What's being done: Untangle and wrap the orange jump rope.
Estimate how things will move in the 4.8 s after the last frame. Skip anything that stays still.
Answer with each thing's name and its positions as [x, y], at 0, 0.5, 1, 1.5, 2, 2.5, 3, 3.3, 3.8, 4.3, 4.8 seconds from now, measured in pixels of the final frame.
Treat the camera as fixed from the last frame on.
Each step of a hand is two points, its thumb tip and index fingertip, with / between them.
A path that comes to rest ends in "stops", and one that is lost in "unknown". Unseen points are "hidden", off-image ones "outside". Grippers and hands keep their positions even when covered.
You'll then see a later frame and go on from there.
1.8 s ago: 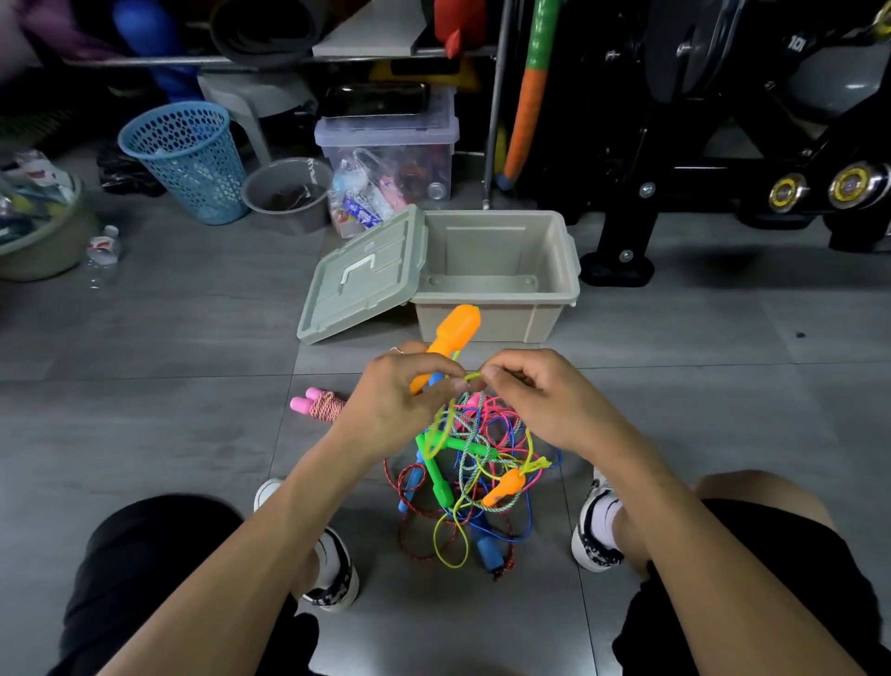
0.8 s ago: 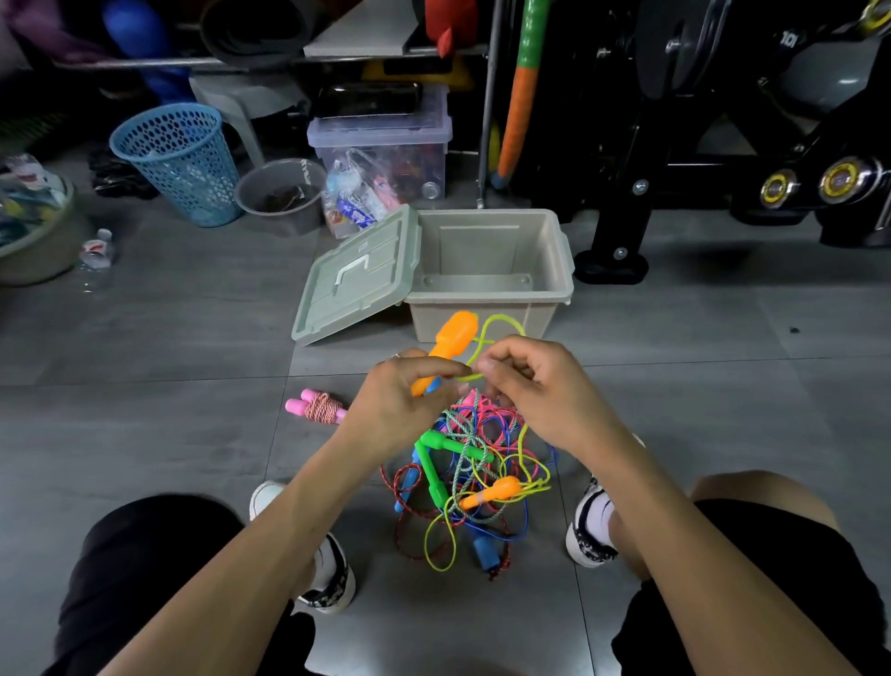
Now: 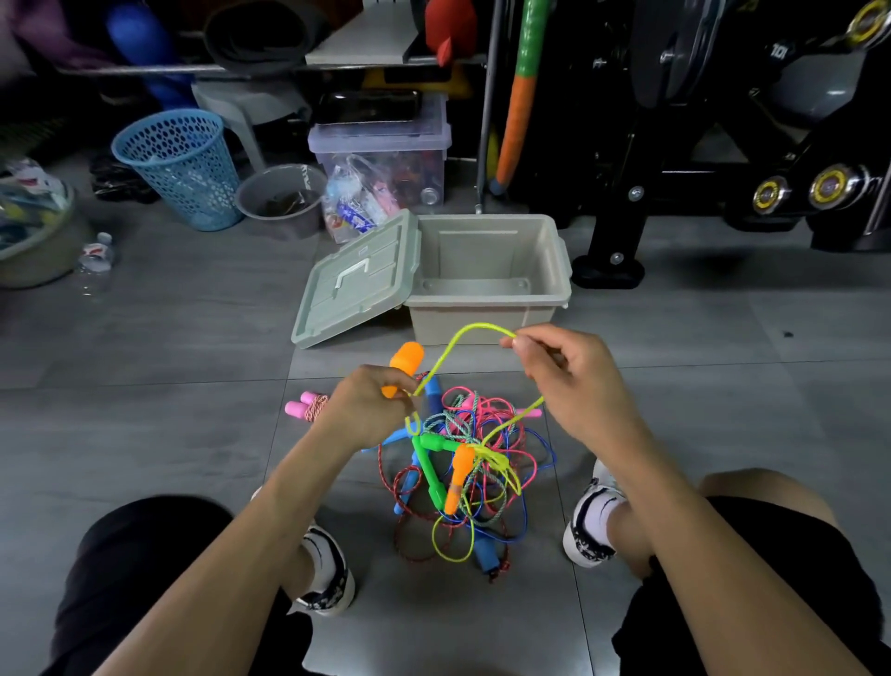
orange-handled jump rope with yellow cord: [439, 397] [463, 385] [432, 403] [451, 376] [453, 414] [440, 402] [473, 405] [451, 390] [471, 415] [421, 424] [473, 414]
left hand: [417, 399]/[424, 397] [458, 376]/[464, 380] [390, 394]/[406, 395] [430, 356]/[438, 359] [454, 407]/[457, 391] [403, 381]/[411, 390] [458, 378]/[462, 390] [415, 364]/[423, 378] [468, 393]/[472, 396] [388, 413]/[401, 423] [463, 393]/[466, 394]
right hand: [515, 340]/[497, 352] [487, 378]/[482, 402] [511, 340]/[500, 360] [489, 389]/[480, 415] [478, 376]/[475, 400] [507, 401]/[500, 425] [489, 388]/[483, 415] [506, 403]/[499, 426] [482, 381]/[480, 400] [505, 382]/[503, 410] [496, 394]/[490, 421]

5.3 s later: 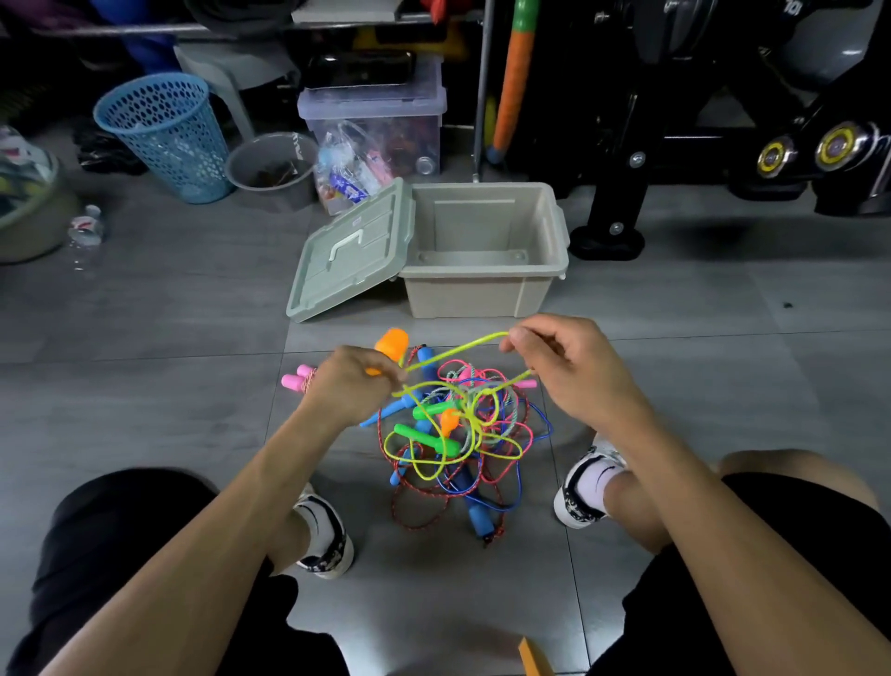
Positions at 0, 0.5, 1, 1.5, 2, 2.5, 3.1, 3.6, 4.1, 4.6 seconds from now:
orange-handled jump rope with yellow cord: [439, 397] [459, 394] [442, 393] [454, 384] [427, 367] [452, 382] [431, 381] [443, 363] [424, 389] [445, 371]
green-handled jump rope: [437, 425] [437, 425] [437, 425] [437, 425] [437, 425] [437, 425] [437, 425] [437, 425] [475, 431] [463, 429]
left hand: [394, 375]/[408, 381] [464, 373]/[465, 380] [391, 371]/[407, 377] [453, 365]/[458, 366] [386, 339]/[398, 347] [449, 369]/[455, 368] [375, 380]/[389, 387] [444, 351]/[446, 360] [396, 384]/[407, 385] [448, 368]/[455, 382]
right hand: [514, 327]/[503, 353] [481, 356]/[479, 379] [523, 321]/[503, 334] [483, 363]/[482, 381] [500, 363]/[493, 385] [466, 366]/[472, 387] [485, 364]/[491, 388] [482, 377]/[492, 389] [485, 376]/[495, 386] [475, 402]/[471, 385]

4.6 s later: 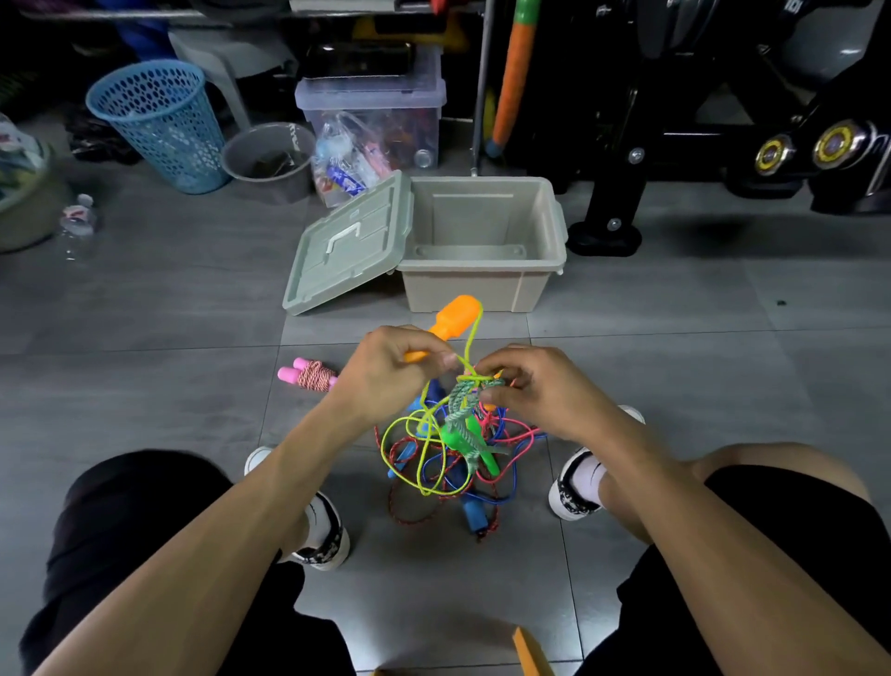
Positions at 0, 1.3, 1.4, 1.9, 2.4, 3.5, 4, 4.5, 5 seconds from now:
orange-handled jump rope with yellow cord: [448, 365] [455, 367] [460, 367] [424, 344] [446, 370] [429, 380] [429, 345] [433, 377] [434, 379]
green-handled jump rope: [469, 421] [483, 412] [506, 462] stops
left hand: [451, 362]/[459, 375] [447, 350]/[455, 352] [451, 351]/[460, 355] [399, 307]/[410, 321] [449, 358]/[452, 353] [437, 373]/[441, 353] [426, 319]/[432, 324] [442, 383]/[445, 370] [397, 359]/[402, 370]
right hand: [477, 396]/[473, 380] [499, 392]/[498, 389] [480, 374]/[472, 361] [493, 373]/[489, 394] [469, 348]/[463, 369] [469, 366]/[468, 379] [479, 374]/[485, 394] [481, 374]/[487, 395] [504, 377]/[513, 400]

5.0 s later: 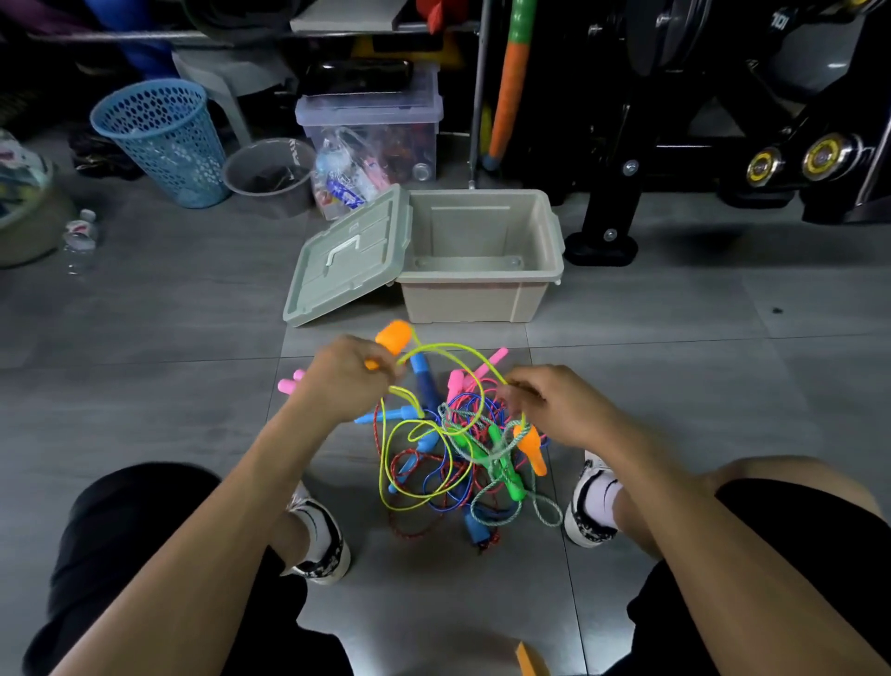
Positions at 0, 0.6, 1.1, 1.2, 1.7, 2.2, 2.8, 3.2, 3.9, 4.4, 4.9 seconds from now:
orange-handled jump rope with yellow cord: [432, 390] [445, 383] [426, 363] [429, 370] [420, 372] [429, 366] [457, 375] [460, 377] [468, 390] [475, 384] [473, 376]
left hand: [394, 370]/[400, 381] [452, 377]/[456, 362] [411, 334]/[417, 340] [406, 334]/[412, 343] [410, 347]/[415, 354] [405, 338]/[413, 337] [440, 362]/[448, 364] [453, 362]/[460, 373] [464, 363]/[468, 363] [482, 400]/[452, 357] [475, 392]/[444, 393]
right hand: [501, 387]/[510, 409] [473, 380]/[473, 396] [485, 389]/[485, 391] [485, 394]/[487, 394] [493, 416]/[501, 410] [461, 414]/[458, 407] [492, 348]/[488, 355] [493, 340]/[507, 341] [488, 323]/[482, 345] [502, 328]/[499, 351] [506, 320]/[495, 356]

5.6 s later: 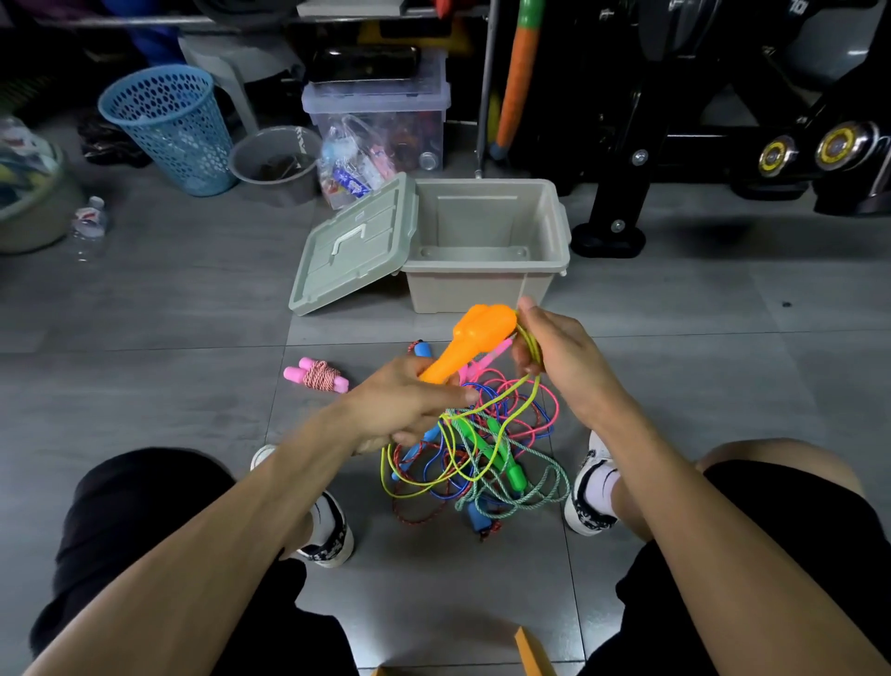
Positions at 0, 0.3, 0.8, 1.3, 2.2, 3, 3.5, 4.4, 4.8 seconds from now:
orange-handled jump rope with yellow cord: [466, 355] [412, 316] [411, 328] [409, 332] [455, 350] [490, 408] [498, 430] [442, 342] [499, 393]
left hand: [477, 393]/[441, 393] [418, 310]/[402, 325] [423, 296]/[419, 322] [412, 279]/[405, 303] [467, 322]/[444, 357] [493, 403]/[478, 391] [481, 409]/[453, 413] [407, 322]/[398, 326] [493, 384]/[462, 365]
right hand: [517, 299]/[506, 345] [495, 340]/[489, 371] [452, 389]/[464, 413] [475, 390]/[491, 413] [492, 390]/[496, 403] [524, 380]/[540, 399] [502, 331]/[513, 345] [455, 387]/[475, 398] [485, 343]/[493, 344]

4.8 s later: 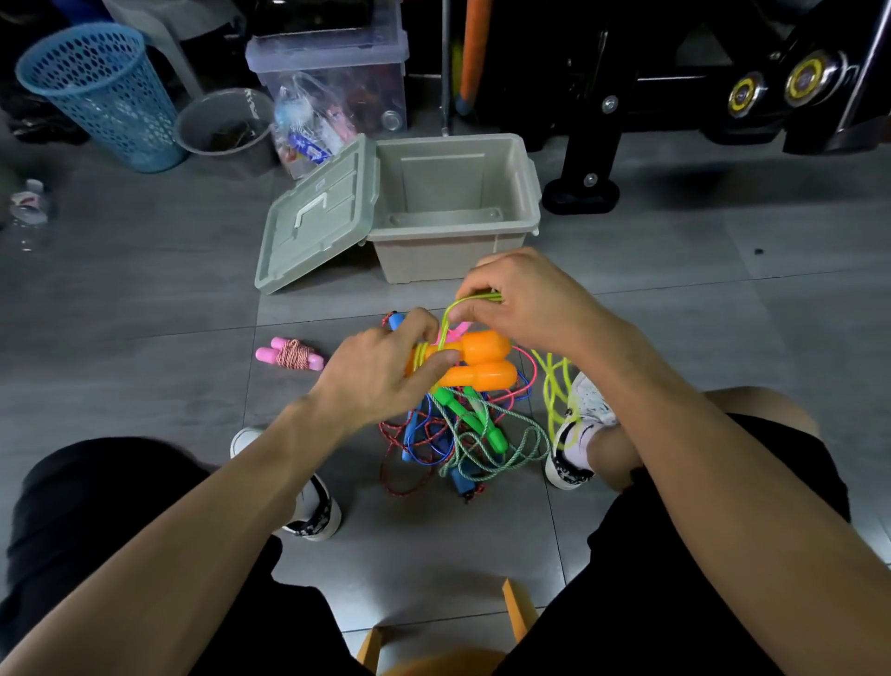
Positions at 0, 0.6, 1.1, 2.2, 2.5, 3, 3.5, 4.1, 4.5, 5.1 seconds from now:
orange-handled jump rope with yellow cord: [462, 362] [413, 302] [421, 317] [373, 280] [412, 327] [459, 374] [409, 302] [445, 351] [448, 371] [449, 370]
left hand: [453, 354]/[425, 336] [360, 294]/[362, 329] [394, 303]/[389, 302] [355, 263]/[359, 264] [411, 317]/[397, 306] [461, 378]/[440, 367] [389, 297]/[403, 298] [449, 352]/[433, 332] [467, 383]/[437, 357] [453, 371]/[443, 364]
right hand: [444, 312]/[454, 312] [479, 303]/[482, 315] [445, 331]/[457, 339] [463, 363]/[445, 373] [445, 342]/[456, 354] [457, 317]/[466, 324] [473, 326]/[480, 351] [478, 312]/[485, 317] [470, 317]/[475, 321] [476, 313]/[489, 324]

